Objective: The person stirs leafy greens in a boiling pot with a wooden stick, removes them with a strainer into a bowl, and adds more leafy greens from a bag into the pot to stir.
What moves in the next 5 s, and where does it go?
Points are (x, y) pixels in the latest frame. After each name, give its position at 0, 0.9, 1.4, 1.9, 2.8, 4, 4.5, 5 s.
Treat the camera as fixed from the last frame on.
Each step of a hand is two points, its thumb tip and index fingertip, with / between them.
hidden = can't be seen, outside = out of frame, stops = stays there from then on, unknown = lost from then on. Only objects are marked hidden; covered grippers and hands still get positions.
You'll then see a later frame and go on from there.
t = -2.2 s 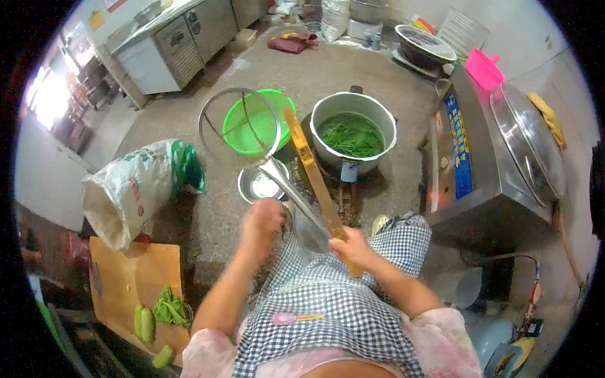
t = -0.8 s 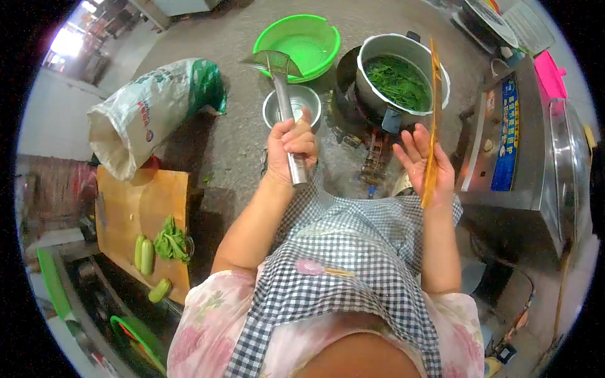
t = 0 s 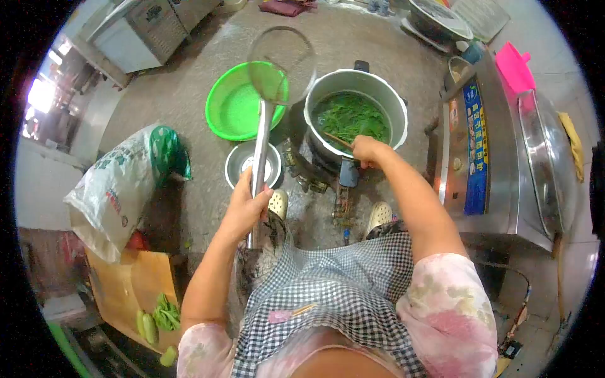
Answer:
metal mesh strainer with long handle: (267, 112) (324, 117) (326, 135) (332, 135) (325, 133) (326, 138) stops
flat wooden stick: (348, 145) (406, 132) (389, 129) (380, 128) (392, 122) (370, 142) stops
clump of blanched greens: (352, 118) (356, 126) (349, 120) (345, 118) (343, 113) (336, 113) stops
left hand: (272, 192)/(266, 169) (311, 139)/(308, 126) (330, 147)/(329, 150) (336, 135)/(333, 141) (338, 147)/(338, 152) stops
right hand: (362, 154)/(358, 154) (417, 136)/(413, 130) (404, 136)/(402, 137) (420, 148)/(411, 139) (403, 128)/(405, 129) (364, 184)/(362, 186) (343, 172)/(342, 173) (386, 154)/(392, 151)

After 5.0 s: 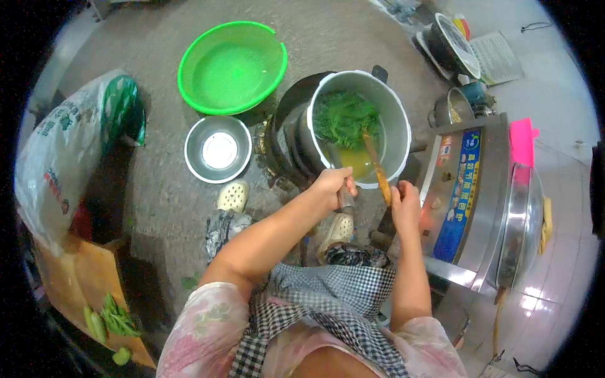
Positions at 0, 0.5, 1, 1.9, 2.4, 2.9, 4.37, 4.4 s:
metal mesh strainer with long handle: (334, 153) (335, 150) (340, 163) (346, 160) (341, 159) stops
flat wooden stick: (377, 168) (378, 161) (391, 185) (412, 200) (407, 199) hidden (406, 197) (406, 197)
clump of blanched greens: (345, 118) (346, 117) (364, 118) (393, 104) (385, 106) (376, 110) (385, 110) (384, 110)
left hand: (350, 167)/(349, 174) (351, 175)/(348, 183) (352, 219)/(345, 216) (352, 240)/(346, 227) (349, 237)/(344, 230) (349, 238)/(342, 235) (348, 236)/(343, 230) (348, 236)/(342, 229)
right hand: (392, 189)/(397, 186) (381, 185)/(383, 193) (385, 219)/(387, 225) (398, 234)/(396, 238) (394, 234)/(391, 242) unknown

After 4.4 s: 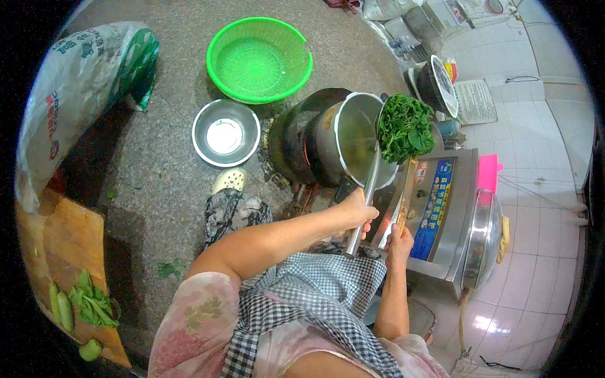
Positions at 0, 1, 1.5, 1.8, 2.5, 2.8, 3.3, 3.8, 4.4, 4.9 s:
metal mesh strainer with long handle: (377, 156) (354, 162) (354, 162) (354, 162) (363, 163) (356, 125) (257, 58) (327, 37) (374, 149) (376, 175)
flat wooden stick: (406, 195) (383, 194) (383, 194) (383, 194) (390, 196) (397, 157) (336, 87) (426, 170) (439, 223) (445, 232)
clump of blanched greens: (406, 128) (374, 134) (373, 134) (374, 134) (383, 134) (378, 82) (253, 64) stops
left hand: (378, 212)/(372, 207) (368, 202)/(362, 209) (368, 202)/(362, 209) (368, 202)/(362, 209) (373, 207)/(367, 207) (361, 186)/(354, 175) (265, 97)/(258, 92) (312, 103)/(308, 90) (351, 169)/(345, 167) (363, 177)/(357, 178)
right hand: (395, 223)/(392, 228) (376, 220)/(375, 227) (375, 220)/(375, 225) (376, 220)/(374, 227) (379, 224)/(379, 229) (378, 196)/(379, 196) (335, 134)/(337, 129) (395, 230)/(400, 222) (395, 263)/(399, 257) (399, 266)/(402, 260)

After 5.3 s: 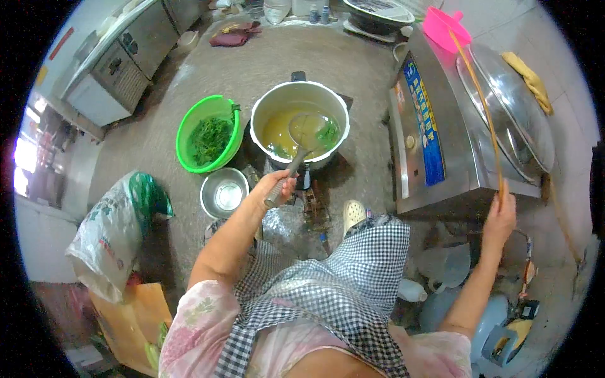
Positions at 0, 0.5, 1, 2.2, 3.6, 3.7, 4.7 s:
metal mesh strainer with long handle: (301, 154) (295, 174) (291, 177) (291, 172) (293, 157) (290, 159) (296, 155)
flat wooden stick: (487, 113) (484, 134) stops
bunch of fresh leafy greens: hidden hidden hidden (114, 244) (135, 245) (133, 245) hidden
white and green woven sack: (113, 230) (113, 230) (113, 230) (120, 244) (129, 242) stops
left hand: (288, 170)/(295, 175) (317, 200)/(324, 204) (158, 228)/(144, 228) (152, 242)/(152, 245) (133, 226)/(129, 224) (136, 236)/(135, 235) (138, 223)/(130, 218)
right hand: (496, 196)/(504, 180) (400, 198)/(399, 191) (327, 215)/(322, 216) (327, 212)/(323, 212) (328, 202)/(328, 207) (327, 205)/(327, 209) (328, 198)/(328, 203)

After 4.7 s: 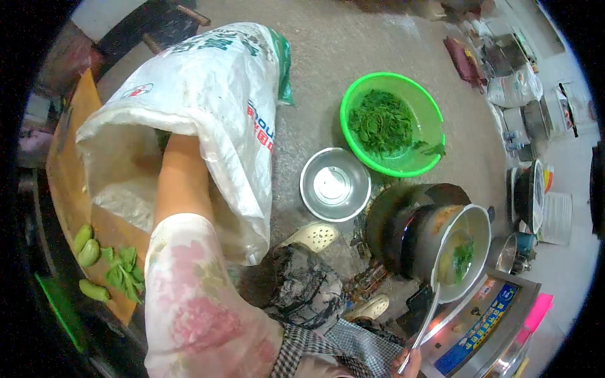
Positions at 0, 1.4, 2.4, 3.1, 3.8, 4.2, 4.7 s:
metal mesh strainer with long handle: (438, 288) (434, 314) (448, 341) (454, 339) (451, 330) (457, 323) (444, 305)
bunch of fresh leafy greens: hidden (151, 213) outside (501, 317) (461, 272) stops
left hand: (227, 99)/(226, 79) (123, 186)/(133, 159) unknown
right hand: (416, 347)/(411, 348) (404, 358)/(402, 351) outside/(403, 374) outside outside/(400, 372) (409, 366)/(408, 365) (419, 342)/(416, 341)

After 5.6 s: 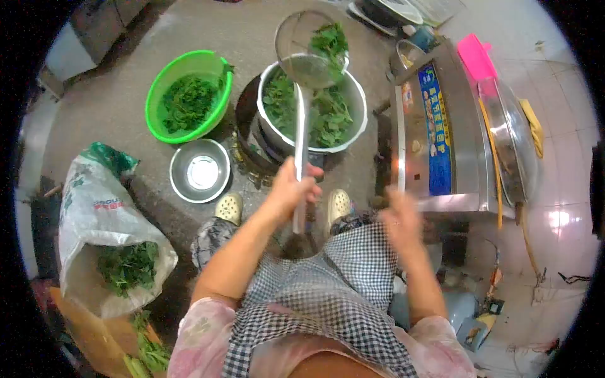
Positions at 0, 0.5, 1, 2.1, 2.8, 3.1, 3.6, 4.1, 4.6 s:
metal mesh strainer with long handle: (303, 94) (288, 92) (208, 66) (163, 100) (169, 99) (174, 97) stops
flat wooden stick: (494, 161) (494, 157) (501, 155) (324, 118) (327, 158) (325, 159) (283, 156) stops
bunch of fresh leafy greens: (312, 113) (312, 113) (312, 113) (296, 109) (299, 113) (299, 116) (283, 108) stops
left hand: (315, 181)/(311, 168) (292, 168)/(289, 159) (235, 141)/(228, 135) (195, 128)/(189, 127) (199, 130)/(195, 128) (201, 129)/(198, 126) stops
right hand: (390, 211)/(397, 190) (503, 202)/(512, 200) (501, 201)/(503, 202) (374, 140)/(363, 127) (356, 170)/(352, 164) (353, 175)/(350, 166) (320, 187)/(316, 190) (311, 175)/(311, 179) (341, 160)/(323, 164)

